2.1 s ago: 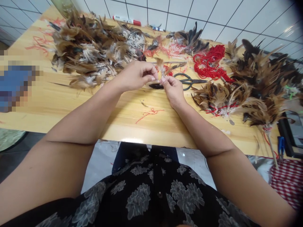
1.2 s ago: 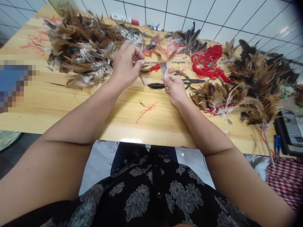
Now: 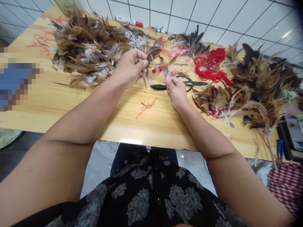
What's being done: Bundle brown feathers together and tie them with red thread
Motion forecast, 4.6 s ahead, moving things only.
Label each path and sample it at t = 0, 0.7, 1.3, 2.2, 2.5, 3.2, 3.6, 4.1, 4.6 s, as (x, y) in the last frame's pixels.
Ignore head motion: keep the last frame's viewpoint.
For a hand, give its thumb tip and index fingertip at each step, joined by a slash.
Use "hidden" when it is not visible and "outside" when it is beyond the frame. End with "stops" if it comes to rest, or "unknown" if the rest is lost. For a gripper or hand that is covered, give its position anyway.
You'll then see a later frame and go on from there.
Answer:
long dark curved feather: (152, 55) (155, 66) (152, 81) (151, 84) (148, 83) (159, 92) (157, 94) stops
left hand: (158, 61)/(142, 61) (159, 78)/(152, 73) (146, 80)/(153, 74) (145, 74)/(147, 72) (155, 70)/(149, 67) (166, 80)/(155, 78) (165, 78)/(154, 78) (158, 73)/(152, 72) (139, 74)/(134, 74)
right hand: (158, 68)/(165, 83) (154, 72)/(161, 85) (159, 73)/(161, 84) (158, 73)/(161, 85) (157, 73)/(162, 85) (155, 74)/(162, 85) (150, 76)/(160, 86) (154, 72)/(163, 84) (156, 71)/(164, 83)

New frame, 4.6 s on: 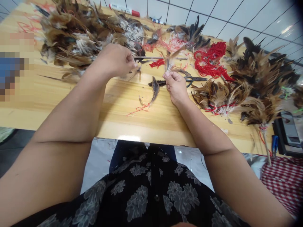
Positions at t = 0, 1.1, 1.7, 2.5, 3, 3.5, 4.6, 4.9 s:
small bunch of brown feathers: (169, 64) (165, 65) (163, 66) (161, 69) (168, 65) (164, 68) (170, 66) (169, 65)
left hand: (137, 68)/(131, 68) (152, 65)/(143, 71) (152, 75)/(154, 78) (157, 76)/(155, 79) (153, 64)/(150, 66) (155, 74)/(157, 80) (152, 79)/(151, 80) (151, 89)/(151, 91)
right hand: (155, 65)/(163, 78) (154, 69)/(160, 80) (152, 72)/(158, 81) (145, 75)/(159, 84) (155, 67)/(162, 79) (150, 73)/(161, 82) (158, 68)/(166, 76) (158, 66)/(165, 76)

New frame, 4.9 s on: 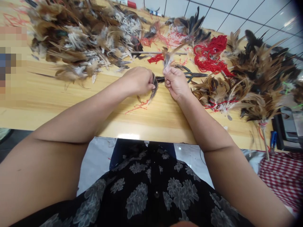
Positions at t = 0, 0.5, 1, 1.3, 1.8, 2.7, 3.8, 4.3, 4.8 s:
small bunch of brown feathers: (168, 61) (165, 61) (163, 62) (162, 61) (157, 66) (158, 67) (153, 61) (157, 63) (157, 65)
left hand: (150, 86)/(150, 88) (143, 82)/(144, 80) (160, 69)/(153, 65) (163, 75)/(153, 72) (161, 77)/(152, 73) (160, 80)/(152, 76) (166, 70)/(150, 68) (167, 72)/(152, 72) (166, 77)/(156, 76)
right hand: (157, 61)/(164, 73) (154, 61)/(163, 74) (151, 62)/(161, 76) (150, 66)/(159, 77) (146, 72)/(158, 81) (152, 81)/(157, 85) (149, 69)/(156, 77) (147, 71)/(158, 79) (140, 70)/(159, 81)

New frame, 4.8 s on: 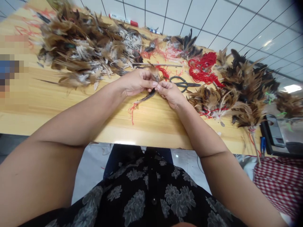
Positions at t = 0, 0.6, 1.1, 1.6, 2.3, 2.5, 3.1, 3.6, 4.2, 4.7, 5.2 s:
small bunch of brown feathers: (155, 76) (152, 73) (157, 76) (154, 78) (140, 53) (134, 64) (130, 70) (129, 72) (138, 58) (138, 59) (129, 67)
left hand: (164, 86)/(154, 84) (164, 86)/(154, 83) (159, 85)/(160, 83) (94, 59)/(88, 58) (115, 70)/(113, 70) (123, 77)/(124, 79) (125, 77)/(123, 80) (126, 73)/(120, 79) (136, 85)/(134, 86) (135, 80)/(131, 84) (125, 77)/(121, 79)
right hand: (141, 80)/(157, 89) (150, 84)/(155, 89) (150, 89)/(161, 91) (151, 87)/(155, 90) (132, 62)/(141, 73) (129, 70)/(135, 77) (119, 78)/(130, 84) (118, 82)/(132, 84) (127, 58)/(137, 73) (129, 65)/(134, 75) (117, 73)/(133, 81)

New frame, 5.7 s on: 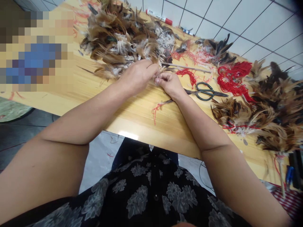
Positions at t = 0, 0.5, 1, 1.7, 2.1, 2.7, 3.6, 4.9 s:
small bunch of brown feathers: (158, 71) (158, 65) (157, 69) (153, 61) (155, 65) (152, 57) (154, 58) (154, 65)
left hand: (152, 79)/(152, 78) (157, 76)/(151, 79) (155, 80)/(154, 78) (160, 68)/(152, 71) (162, 74)/(154, 76) (158, 58)/(148, 64) (162, 63)/(151, 68) (160, 75)/(152, 72)
right hand: (142, 78)/(157, 83) (147, 71)/(160, 80) (156, 80)/(154, 83) (148, 67)/(156, 78) (144, 76)/(155, 81) (143, 70)/(153, 74) (141, 67)/(154, 77) (143, 75)/(153, 80)

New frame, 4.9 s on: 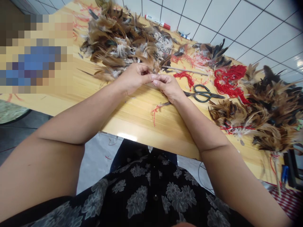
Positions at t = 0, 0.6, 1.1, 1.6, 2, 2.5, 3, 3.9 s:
small bunch of brown feathers: (152, 68) (154, 69) (166, 62) (163, 63) (162, 64) (162, 65) (157, 69) (161, 65)
left hand: (159, 77)/(151, 75) (165, 81)/(153, 80) (120, 55)/(119, 53) (132, 70)/(138, 73) (144, 73)/(139, 70) (158, 75)/(148, 72) (154, 81)/(151, 77) (158, 73)/(148, 75)
right hand: (142, 78)/(152, 83) (146, 80)/(153, 85) (156, 75)/(164, 76) (155, 73)/(162, 78) (149, 68)/(161, 80) (149, 66)/(160, 80) (145, 72)/(154, 82) (145, 69)/(159, 80)

